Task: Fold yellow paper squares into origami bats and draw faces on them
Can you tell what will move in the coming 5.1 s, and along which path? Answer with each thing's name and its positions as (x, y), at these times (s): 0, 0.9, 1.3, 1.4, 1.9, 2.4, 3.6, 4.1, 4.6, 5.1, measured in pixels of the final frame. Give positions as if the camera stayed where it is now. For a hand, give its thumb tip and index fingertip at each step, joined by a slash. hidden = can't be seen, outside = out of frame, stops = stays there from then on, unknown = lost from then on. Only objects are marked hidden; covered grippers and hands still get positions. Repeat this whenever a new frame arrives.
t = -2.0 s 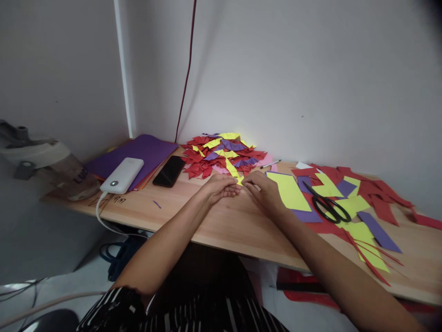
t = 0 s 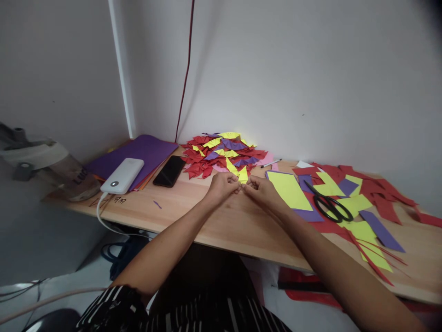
left hand: (238, 186)/(238, 185) (239, 187)/(238, 187) (238, 185)/(238, 186) (239, 185)/(239, 186) (238, 184)/(239, 185) (237, 184)/(239, 185) (238, 183)/(238, 183) (238, 181)/(237, 180) (238, 179)/(237, 175) (244, 183)/(239, 182)
right hand: (242, 186)/(249, 191) (245, 187)/(248, 191) (244, 186)/(247, 191) (243, 186)/(247, 191) (242, 186)/(245, 191) (242, 186)/(245, 191) (242, 186)/(245, 190) (241, 184)/(244, 189) (245, 177)/(251, 184) (247, 176)/(253, 182)

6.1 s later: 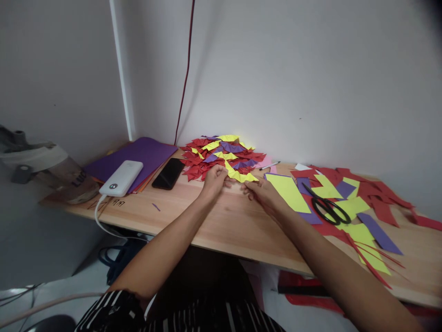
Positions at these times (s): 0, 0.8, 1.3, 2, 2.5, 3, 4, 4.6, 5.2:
yellow origami bat: (242, 177) (238, 176) (237, 176) (237, 184) (239, 185) (235, 190) stops
white pen with black ends: (269, 166) (269, 166) (269, 166) (269, 166) (269, 166) (271, 166) (293, 151) (253, 179) (253, 182)
left hand: (230, 169)/(227, 172) (222, 170)/(221, 172) (222, 172)/(220, 172) (222, 173)/(223, 171) (237, 189)/(243, 181) (234, 194)/(238, 189) (236, 197)/(235, 191) (234, 195)/(233, 190) (232, 191)/(231, 191)
right hand: (243, 181)/(245, 183) (252, 180)/(253, 176) (253, 179)/(254, 176) (254, 183)/(254, 185) (285, 165)/(279, 165) (281, 169)/(279, 166) (282, 158)/(284, 158) (242, 182)/(239, 184) (238, 186)/(239, 189)

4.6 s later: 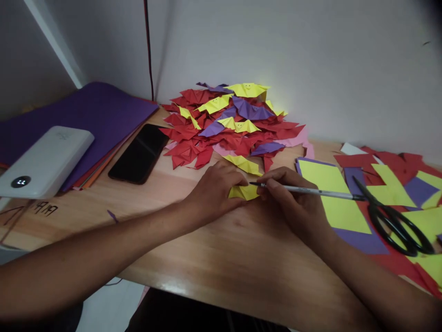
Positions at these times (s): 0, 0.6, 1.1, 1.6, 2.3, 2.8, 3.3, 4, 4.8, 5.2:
white pen with black ends: (308, 191) (307, 198) (307, 208) stops
left hand: (249, 200)/(248, 189) (246, 193)/(244, 193) (244, 193)/(241, 199) (246, 195)/(246, 202) (248, 196)/(245, 205) stops
right hand: (268, 183)/(261, 184) (261, 189)/(261, 194) (259, 196)/(257, 194) stops

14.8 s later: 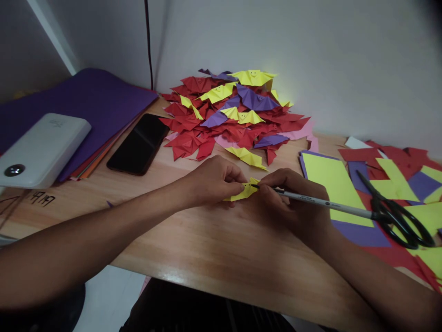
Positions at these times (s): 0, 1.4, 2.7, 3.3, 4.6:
yellow origami bat: (246, 189) (246, 189) (246, 189) (250, 189) (229, 144)
white pen with black ends: (318, 201) (318, 202) (319, 202) (301, 199) (291, 198)
left hand: (245, 192)/(250, 195) (246, 192)/(250, 196) (246, 192)/(251, 196) (244, 190)/(247, 195) (220, 141)/(217, 144)
right hand: (263, 187)/(264, 190) (263, 188)/(265, 191) (263, 188)/(264, 191) (276, 175)/(263, 171) (273, 178)/(265, 174)

